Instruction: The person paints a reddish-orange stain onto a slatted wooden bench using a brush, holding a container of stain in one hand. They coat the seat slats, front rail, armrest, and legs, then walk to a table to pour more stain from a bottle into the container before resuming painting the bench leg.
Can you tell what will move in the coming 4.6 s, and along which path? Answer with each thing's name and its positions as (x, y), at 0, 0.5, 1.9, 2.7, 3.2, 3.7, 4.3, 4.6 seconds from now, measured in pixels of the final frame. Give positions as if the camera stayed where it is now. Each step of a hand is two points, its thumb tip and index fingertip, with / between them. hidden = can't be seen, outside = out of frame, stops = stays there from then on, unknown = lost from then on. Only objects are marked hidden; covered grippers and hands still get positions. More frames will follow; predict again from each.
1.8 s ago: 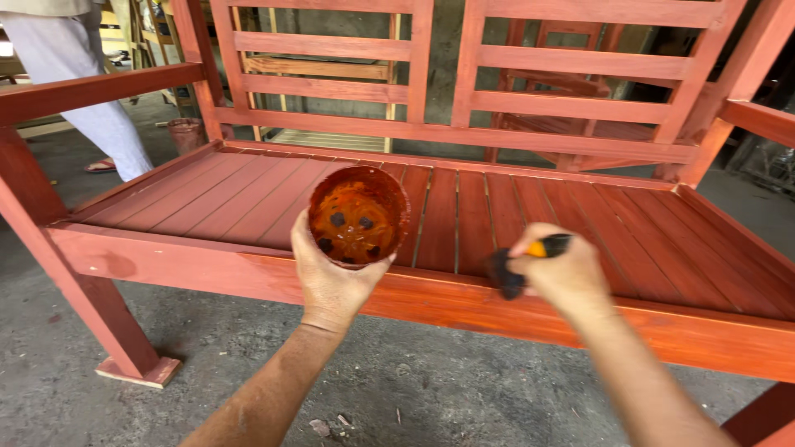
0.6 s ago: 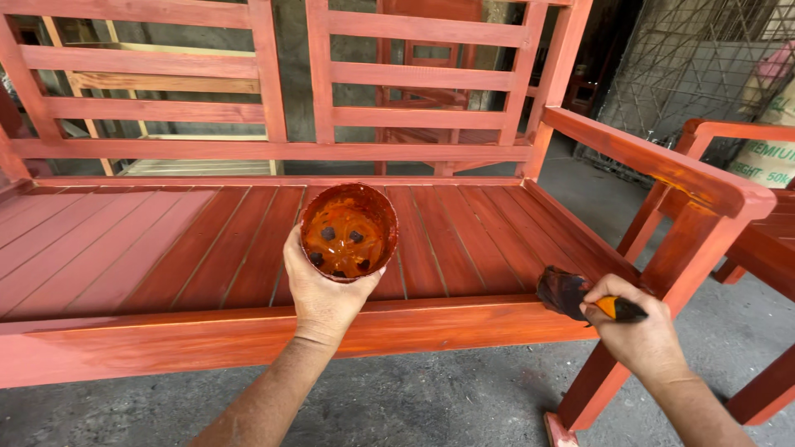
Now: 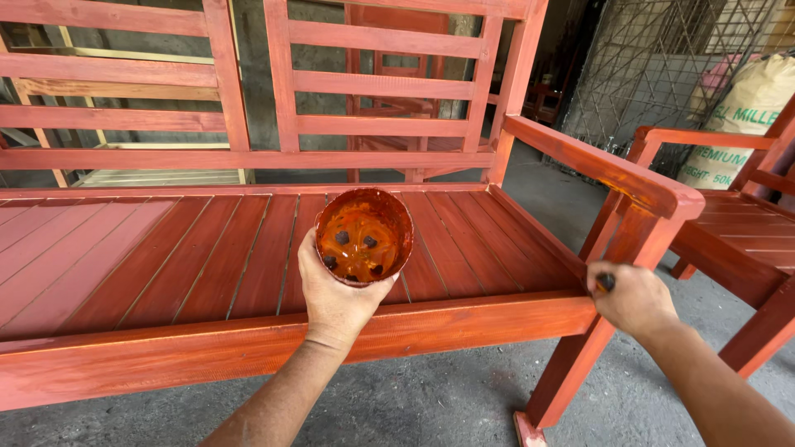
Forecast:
red stain container: (364, 237) (382, 227) (426, 222) (558, 75) outside outside outside outside
paintbrush with orange and black handle: (602, 282) (628, 265) (427, 216) (564, 61) outside outside hidden outside
left hand: (394, 272)/(320, 228) (415, 264)/(337, 217) (431, 252)/(403, 183) (569, 111)/(530, 53) outside outside outside outside
right hand: (608, 293)/(601, 290) (626, 288)/(605, 279) (420, 228)/(415, 221) (549, 75)/(546, 71) outside outside unknown

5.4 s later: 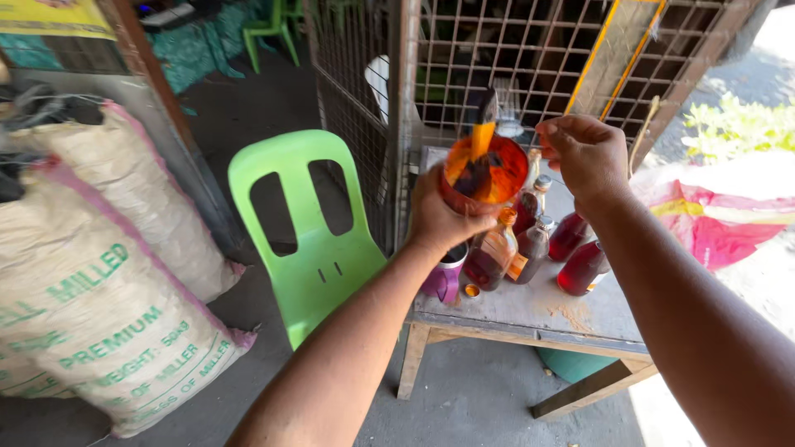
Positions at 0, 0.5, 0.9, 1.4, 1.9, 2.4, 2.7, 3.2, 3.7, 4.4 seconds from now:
red stain container: (483, 176) (478, 170) (468, 174) (456, 173) (427, 163) (421, 169) (417, 171) (420, 175) stops
paintbrush with orange and black handle: (479, 145) (492, 145) (480, 151) (466, 150) (433, 136) (431, 148) (429, 151) (434, 154) stops
uncapped orange-smeared stain bottle: (492, 252) (492, 252) (493, 248) (495, 241) (504, 182) (492, 152) (487, 149) stops
left hand: (494, 221)/(466, 174) (488, 204)/(450, 162) (486, 208)/(442, 167) (474, 205)/(427, 169) (446, 189)/(402, 161) (435, 198)/(397, 163) (427, 201)/(390, 165) (429, 204)/(391, 166) stops
right hand: (547, 127)/(540, 129) (506, 252)/(515, 221) (478, 268)/(497, 244) (476, 261)/(492, 249) (491, 218)/(508, 198) (493, 192)/(483, 161) (478, 188)/(475, 162) (502, 181)/(477, 158) (504, 179)/(475, 161) (485, 180)/(480, 156)

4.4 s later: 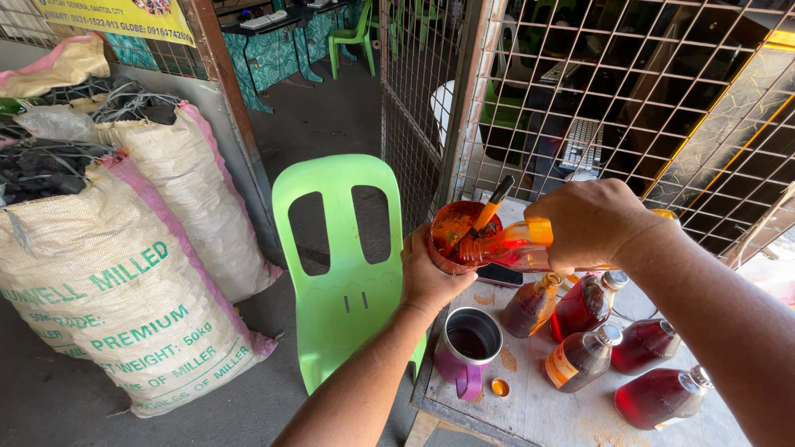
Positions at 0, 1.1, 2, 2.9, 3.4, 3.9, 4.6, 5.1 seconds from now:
red stain container: (465, 237) (458, 234) (470, 248) (473, 247) (464, 245) (215, 303) hidden hidden
paintbrush with orange and black handle: (484, 216) (477, 213) (486, 225) (489, 225) (482, 224) (226, 277) hidden hidden
uncapped orange-smeared stain bottle: (542, 246) (541, 246) (546, 322) (542, 338) (535, 337) hidden hidden hidden
left hand: (472, 271)/(434, 223) (469, 268)/(426, 223) (486, 283)/(443, 239) (486, 283)/(445, 238) (476, 280)/(431, 232) (253, 338)/(158, 310) unknown
right hand: (535, 271)/(535, 237) (563, 275)/(527, 232) (535, 339)/(564, 304) (537, 343)/(576, 324) (500, 230)/(543, 191) (220, 286)/(218, 250) unknown

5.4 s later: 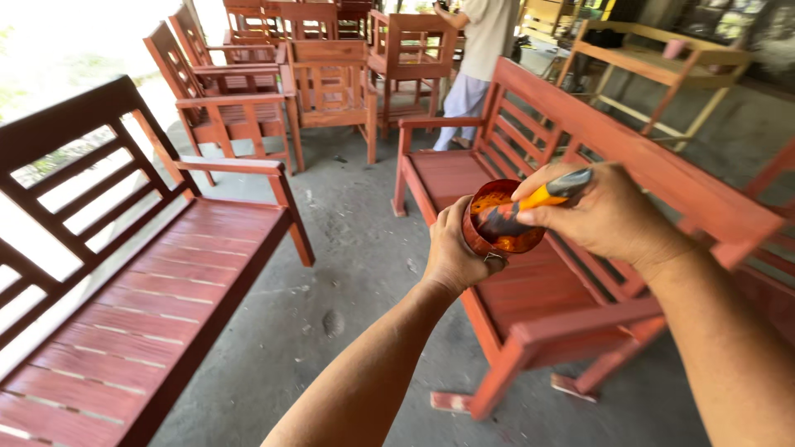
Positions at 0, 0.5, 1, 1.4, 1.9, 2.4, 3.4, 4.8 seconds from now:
red stain container: (503, 220) (438, 137) (424, 88) (428, 71) (446, 58) (465, 64) (435, 92) (409, 139)
paintbrush with orange and black handle: (532, 205) (442, 108) (428, 71) (427, 61) (440, 51) (452, 58) (414, 71) (402, 120)
left hand: (502, 262)/(475, 195) (439, 162)/(425, 124) (428, 104)/(415, 79) (427, 86)/(421, 63) (441, 70)/(442, 53) (455, 73)/(467, 63) (420, 101)/(443, 86) (395, 143)/(416, 138)
right hand: (524, 219)/(519, 198) (439, 117)/(436, 104) (426, 75)/(424, 67) (423, 67)/(420, 60) (438, 53)/(432, 48) (452, 63)/(449, 53) (411, 75)/(412, 71) (401, 121)/(403, 118)

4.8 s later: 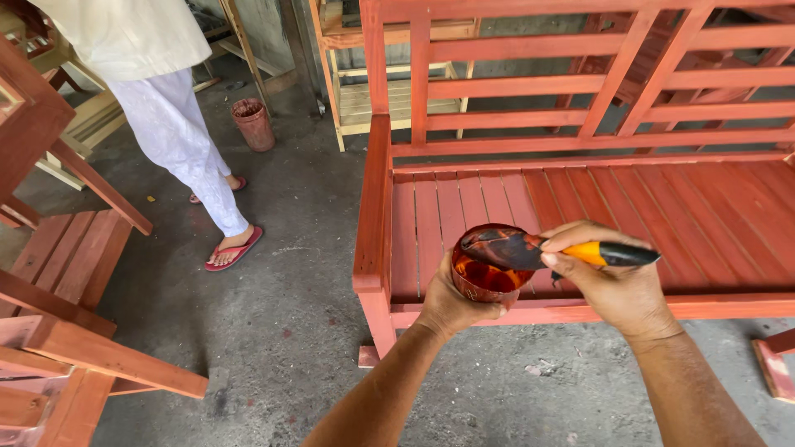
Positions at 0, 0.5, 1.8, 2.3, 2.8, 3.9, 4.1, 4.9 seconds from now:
red stain container: (492, 266) (472, 294) (381, 308) (370, 324) (352, 309) (357, 291) (357, 292) (350, 290)
paintbrush with orange and black handle: (559, 252) (533, 283) (426, 302) (427, 324) (450, 306) (416, 315) (438, 320) (419, 341)
left hand: (507, 309)/(480, 247) (472, 327)/(459, 267) (394, 342)/(369, 299) (380, 356)/(355, 316) (370, 339)/(340, 300) (378, 320)/(346, 284) (378, 319)/(345, 283) (373, 312)/(334, 285)
right hand: (549, 258)/(549, 249) (533, 276)/(534, 271) (433, 313)/(426, 319) (421, 330)/(415, 330) (443, 306)/(445, 302) (423, 330)/(411, 331) (437, 327)/(427, 329) (426, 359)/(418, 357)

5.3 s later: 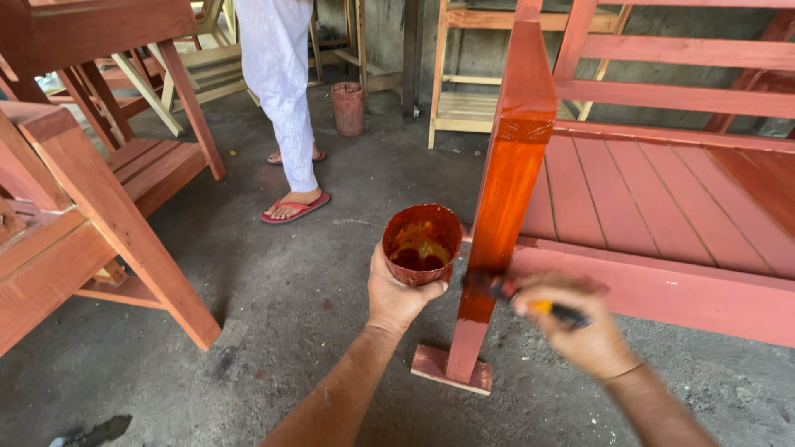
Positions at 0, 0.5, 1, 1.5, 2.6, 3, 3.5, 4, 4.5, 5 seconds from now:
red stain container: (421, 245) (428, 260) (426, 271) (426, 288) (432, 294) (423, 313) (441, 317) (436, 319) (450, 307) (440, 308)
paintbrush with orange and black handle: (524, 300) (492, 335) (503, 318) (464, 382) (501, 342) (448, 394) (496, 399) (507, 380) (537, 331) (528, 335)
left hand: (445, 284)/(401, 234) (451, 299)/(406, 248) (450, 310)/(402, 256) (447, 325)/(401, 273) (453, 333)/(403, 279) (442, 349)/(394, 299) (460, 354)/(413, 300) (452, 357)/(407, 300) (471, 347)/(424, 287) (455, 348)/(411, 286)
right hand: (523, 315)/(515, 306) (488, 350)/(484, 349) (502, 330)/(499, 324) (460, 387)/(462, 386) (499, 354)/(493, 350) (452, 398)/(446, 395) (498, 402)/(492, 397) (504, 366)/(505, 367) (549, 331)/(544, 331) (541, 333)/(535, 332)

